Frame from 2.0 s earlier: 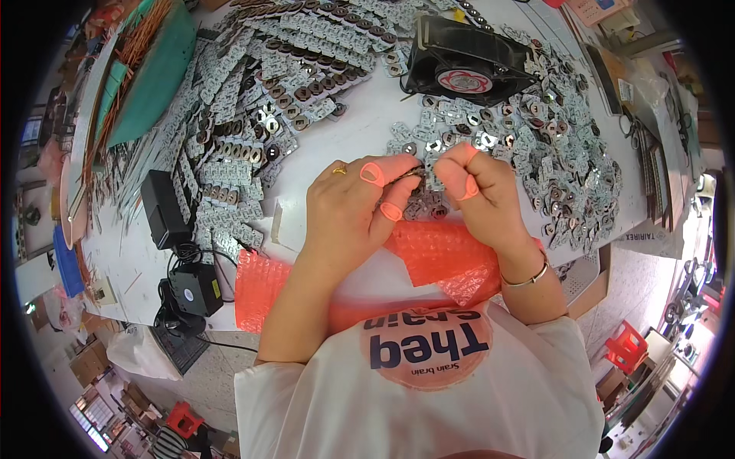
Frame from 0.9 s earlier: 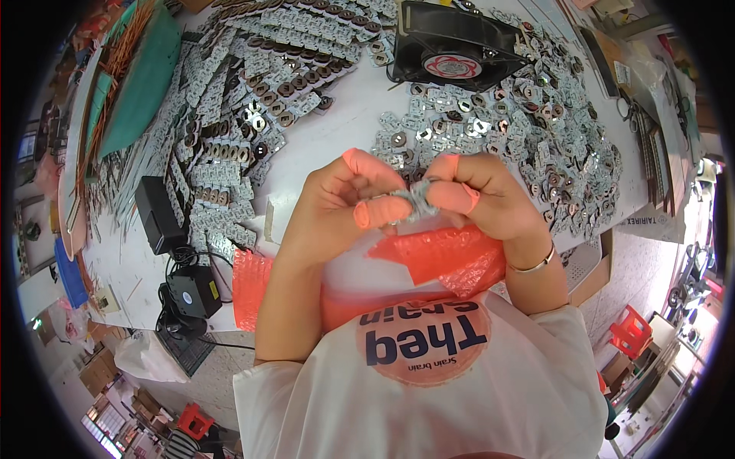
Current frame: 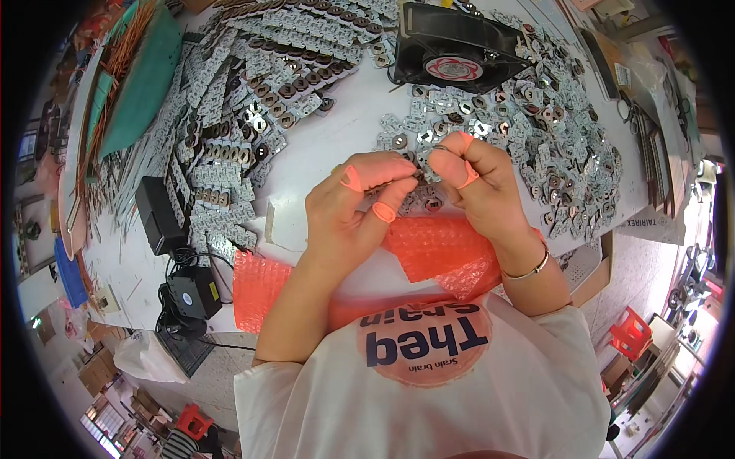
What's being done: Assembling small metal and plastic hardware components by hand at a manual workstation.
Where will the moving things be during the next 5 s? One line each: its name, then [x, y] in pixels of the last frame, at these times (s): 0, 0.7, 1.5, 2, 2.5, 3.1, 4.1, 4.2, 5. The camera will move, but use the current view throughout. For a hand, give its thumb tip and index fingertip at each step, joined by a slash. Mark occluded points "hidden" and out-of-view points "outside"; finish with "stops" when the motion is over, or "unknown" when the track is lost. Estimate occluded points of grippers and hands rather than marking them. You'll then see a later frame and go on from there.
metal strip of small disc components: [418, 172] [390, 182] [394, 190] [412, 166] [400, 160] [406, 191] [414, 164] [414, 164] [404, 169]
small thin metal tool: hidden [434, 169] hidden hidden [432, 146] hidden hidden hidden [431, 162]
left hand: [402, 183]/[399, 166] [400, 189]/[394, 167] [411, 201]/[401, 175] [400, 179]/[395, 160] [396, 175]/[396, 149] [403, 194]/[395, 174] [404, 177]/[399, 159] stops
right hand: [433, 163]/[436, 173] [446, 180]/[442, 170] [441, 167]/[441, 187] [437, 159]/[437, 174] [446, 156]/[446, 154] [429, 186]/[426, 186] [438, 162]/[438, 170] [439, 162]/[438, 171] [444, 165]/[437, 158]

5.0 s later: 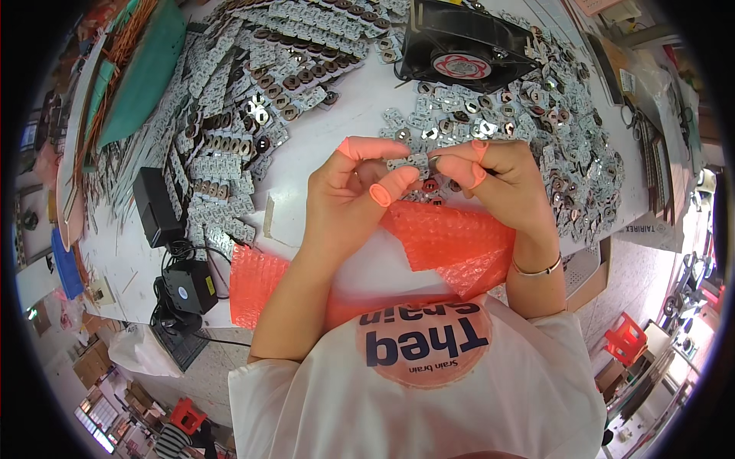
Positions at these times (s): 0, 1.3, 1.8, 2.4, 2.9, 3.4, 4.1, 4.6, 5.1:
metal strip of small disc components: [408, 165] [423, 169] [429, 169] [415, 168] [426, 177] [427, 168] hidden hidden hidden
metal strip of small disc components: hidden hidden hidden hidden hidden hidden hidden [272, 141] [316, 141]
small thin metal tool: [435, 160] hidden hidden [437, 157] hidden hidden [378, 236] [373, 231] [378, 228]
left hand: [408, 176]/[402, 155] [407, 177]/[402, 164] [415, 183]/[413, 169] [407, 180]/[403, 153] [409, 190]/[413, 160] [419, 192]/[404, 167] [311, 148]/[278, 105] [320, 189]/[287, 145] [328, 192]/[332, 160]
right hand: [448, 163]/[441, 156] [438, 162]/[440, 167] [444, 152]/[443, 161] [451, 156]/[441, 164] [436, 161]/[432, 173] [442, 149]/[432, 163] [389, 233]/[384, 224] [384, 235]/[381, 225] [387, 233]/[386, 223]

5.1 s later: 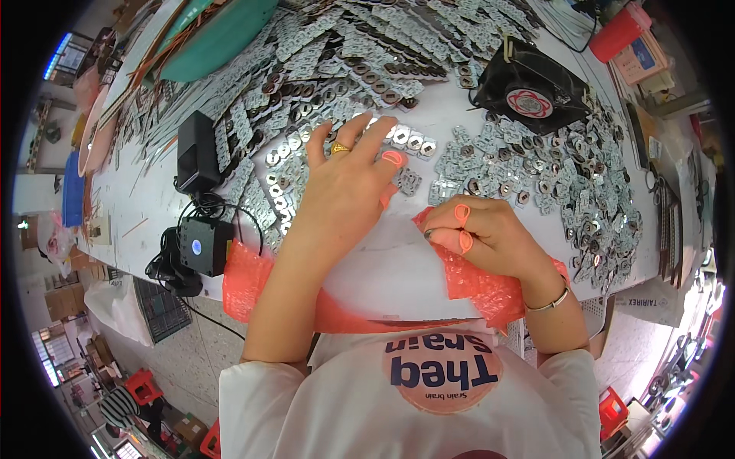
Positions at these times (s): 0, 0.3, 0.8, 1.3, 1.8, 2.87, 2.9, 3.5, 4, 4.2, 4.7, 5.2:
metal strip of small disc components: [402, 181] [439, 172] [412, 154] [455, 174] [454, 186] [466, 185] [466, 185] [470, 181] [468, 203] [469, 196] [462, 196] [459, 198]
small thin metal tool: [428, 233] [432, 228] [438, 218] [478, 173] [478, 188] hidden hidden [485, 182] [502, 195] [509, 191] [505, 192] [490, 196]
left hand: [384, 190]/[399, 159] [434, 197]/[433, 156] [433, 150]/[411, 136] [440, 188]/[444, 167] [447, 198]/[448, 185] [453, 195]/[461, 175] [452, 194]/[460, 173] [458, 189]/[467, 170] [473, 213]/[471, 193] [474, 205]/[470, 186] [468, 205]/[466, 189] [469, 204]/[460, 187]
right hand: [436, 239]/[437, 230] [492, 171]/[480, 184] [450, 224]/[445, 214] [484, 192]/[484, 188] [489, 191]/[487, 186] [487, 184]/[490, 197] [487, 184]/[490, 197] [492, 189]/[490, 191] [511, 207]/[507, 209] [518, 198]/[512, 203] [514, 197]/[509, 199] [492, 211]/[491, 207]

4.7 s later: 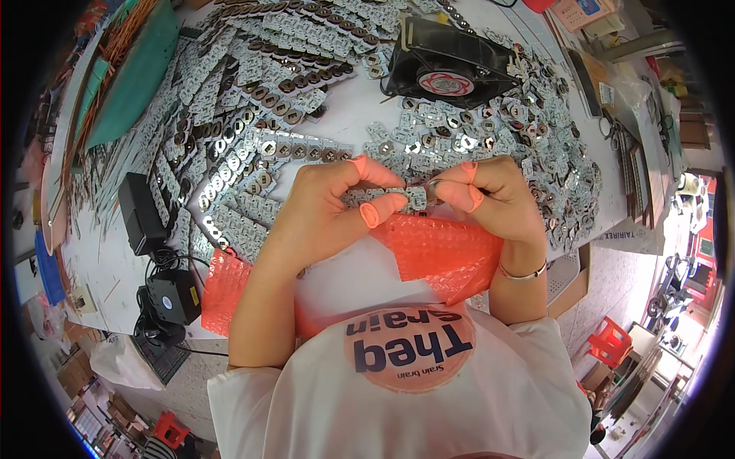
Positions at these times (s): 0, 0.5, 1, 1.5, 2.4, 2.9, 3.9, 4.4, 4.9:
metal strip of small disc components: [386, 199] [384, 201] [397, 184] [408, 178] [389, 178] [390, 184] [402, 176] [392, 175] [395, 183]
small thin metal tool: [432, 184] [417, 190] hidden hidden [440, 160] [429, 168] hidden hidden hidden
left hand: [394, 207]/[389, 190] [394, 206]/[383, 189] [400, 196]/[398, 176] [401, 188]/[403, 168] [396, 186]/[390, 165] [402, 192]/[395, 170] [399, 187]/[393, 166] [393, 183]/[396, 163] [403, 193]/[397, 167]
right hand: [442, 188]/[439, 188] [421, 206]/[421, 200] [435, 170]/[434, 183] [434, 166]/[432, 181] [452, 165]/[445, 165] [440, 176]/[434, 176] [433, 165]/[433, 181] [436, 166]/[438, 173] [427, 185]/[426, 187]

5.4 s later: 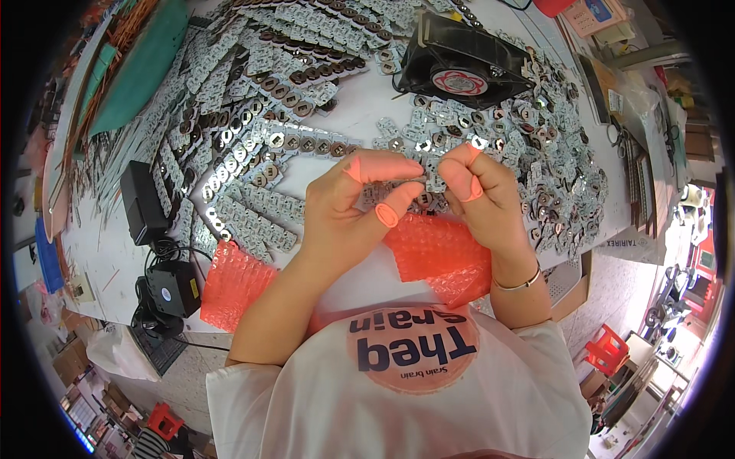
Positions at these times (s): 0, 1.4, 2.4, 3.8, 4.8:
metal strip of small disc components: [420, 179] [411, 178] [431, 178] [423, 178] [439, 171]
left hand: [414, 190]/[409, 169] [412, 189]/[405, 163] [411, 196]/[410, 173] [417, 192]/[422, 167] [433, 207]/[418, 175]
right hand: [447, 167]/[443, 182] [446, 182]/[442, 182] [444, 171]/[447, 184] [442, 181]/[437, 183] [467, 154]/[458, 164]

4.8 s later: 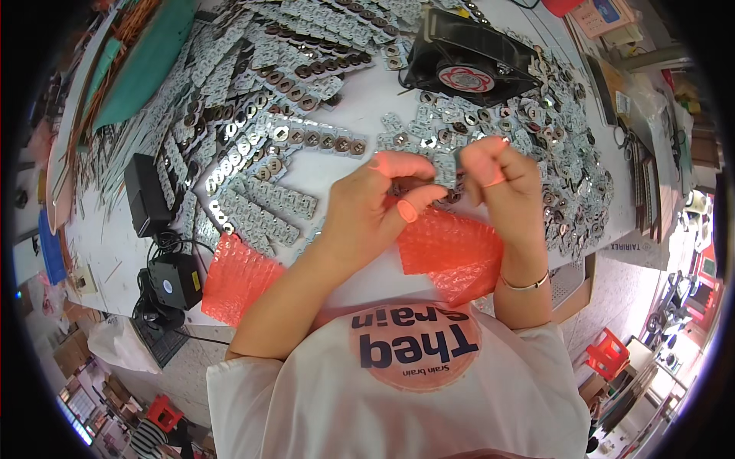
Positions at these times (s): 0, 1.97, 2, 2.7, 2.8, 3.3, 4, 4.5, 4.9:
metal strip of small disc components: [319, 139] [396, 208] [396, 209] [415, 178] [425, 187] [416, 176] [432, 150] [440, 136] [457, 126]
left hand: [438, 203]/[424, 171] [411, 202]/[408, 197] [412, 203]/[409, 196] [408, 188]/[408, 173] [419, 201]/[421, 186] [415, 182]/[418, 167] [450, 130]/[438, 125] [453, 118]/[446, 99] [460, 141]/[451, 124]
right hand: [473, 152]/[463, 161] [442, 177]/[440, 188] [446, 174]/[441, 187] [440, 170]/[443, 179] [443, 163]/[446, 174] [457, 159]/[455, 166] [462, 117]/[466, 125] [455, 155]/[462, 173] [455, 138]/[458, 149]

